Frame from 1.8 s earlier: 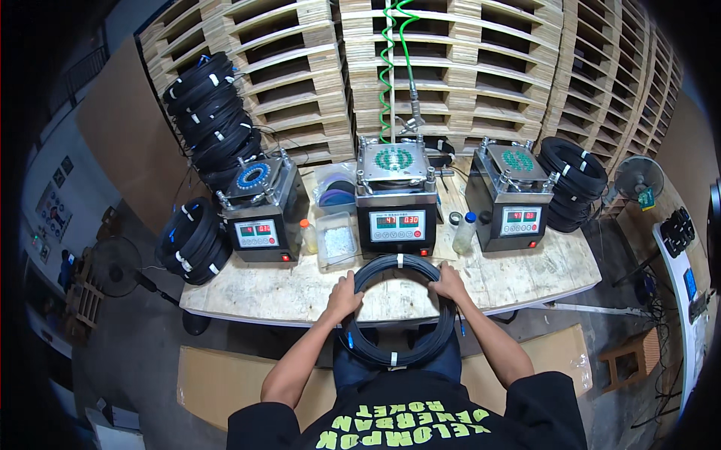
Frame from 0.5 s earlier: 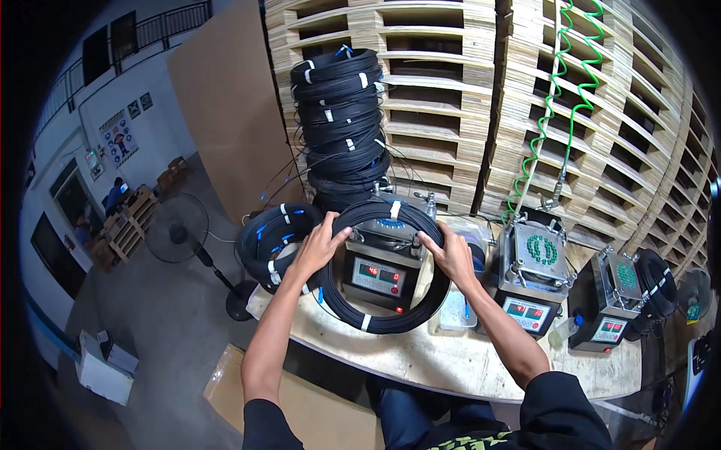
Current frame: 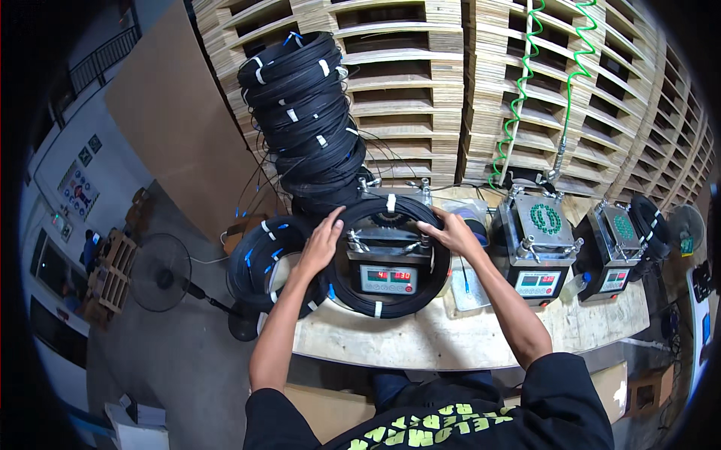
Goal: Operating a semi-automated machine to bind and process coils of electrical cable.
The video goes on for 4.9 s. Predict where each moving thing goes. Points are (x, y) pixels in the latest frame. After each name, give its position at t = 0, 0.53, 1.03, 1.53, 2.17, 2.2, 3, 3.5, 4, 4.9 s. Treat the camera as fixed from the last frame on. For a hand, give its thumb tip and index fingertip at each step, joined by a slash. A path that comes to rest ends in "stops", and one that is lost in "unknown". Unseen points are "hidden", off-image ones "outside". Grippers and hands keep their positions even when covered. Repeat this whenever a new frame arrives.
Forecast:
left hand: (338, 223)/(339, 209) (341, 225)/(345, 211) (322, 262)/(324, 249) (265, 231)/(281, 220) (368, 148)/(370, 143) (370, 154)/(371, 149) (374, 195)/(376, 191) (374, 191)/(376, 188) (380, 194)/(385, 188) (378, 166)/(386, 174)
right hand: (418, 225)/(429, 212) (430, 225)/(436, 214) (460, 260)/(461, 244) (486, 243)/(478, 236) (424, 141)/(423, 136) (418, 146)/(419, 142) (409, 198)/(413, 193) (404, 201)/(403, 194) (406, 191)/(418, 192) (417, 180)/(422, 179)

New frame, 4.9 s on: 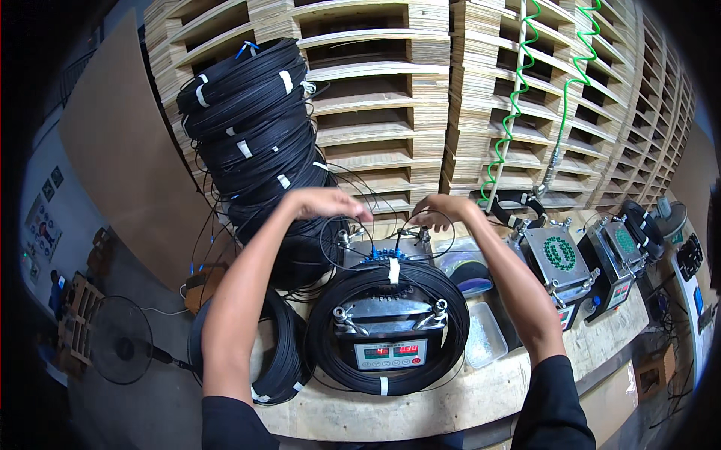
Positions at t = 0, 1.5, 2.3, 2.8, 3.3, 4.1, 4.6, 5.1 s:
left hand: (360, 212)/(368, 220) (368, 244)/(389, 240) (362, 244)/(390, 240) (360, 223)/(365, 225) (328, 227)/(336, 228) (315, 219)/(323, 219) (324, 218)/(328, 227) (324, 218)/(330, 228)
right hand: (407, 224)/(409, 219) (429, 220)/(423, 215) (424, 214)/(418, 210) (426, 227)/(436, 202) (415, 244)/(433, 208) (412, 239)/(427, 209) stops

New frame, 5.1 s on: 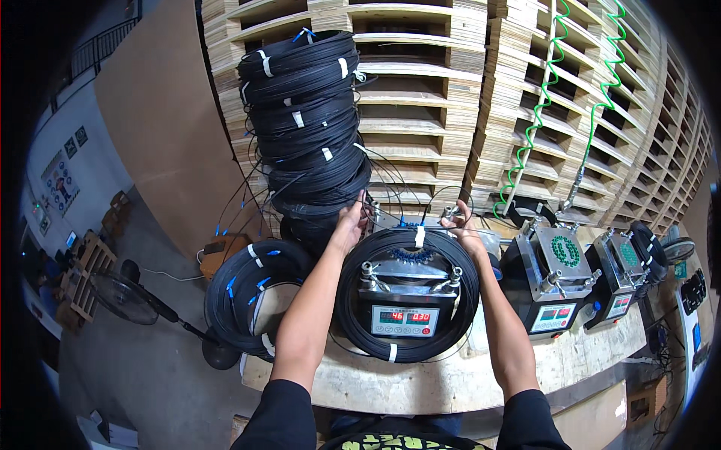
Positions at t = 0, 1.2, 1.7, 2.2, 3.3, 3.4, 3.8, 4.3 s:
left hand: (361, 195)/(364, 205) (371, 204)/(368, 196) (386, 291)/(376, 282) (360, 285)/(351, 278) (357, 278)/(351, 279) stops
right hand: (439, 225)/(454, 201) (442, 223)/(456, 198) (469, 260)/(474, 246) (461, 277)/(467, 258) (469, 276)/(472, 270) (470, 276)/(474, 271) (426, 299)/(441, 282) (457, 295)/(459, 292)

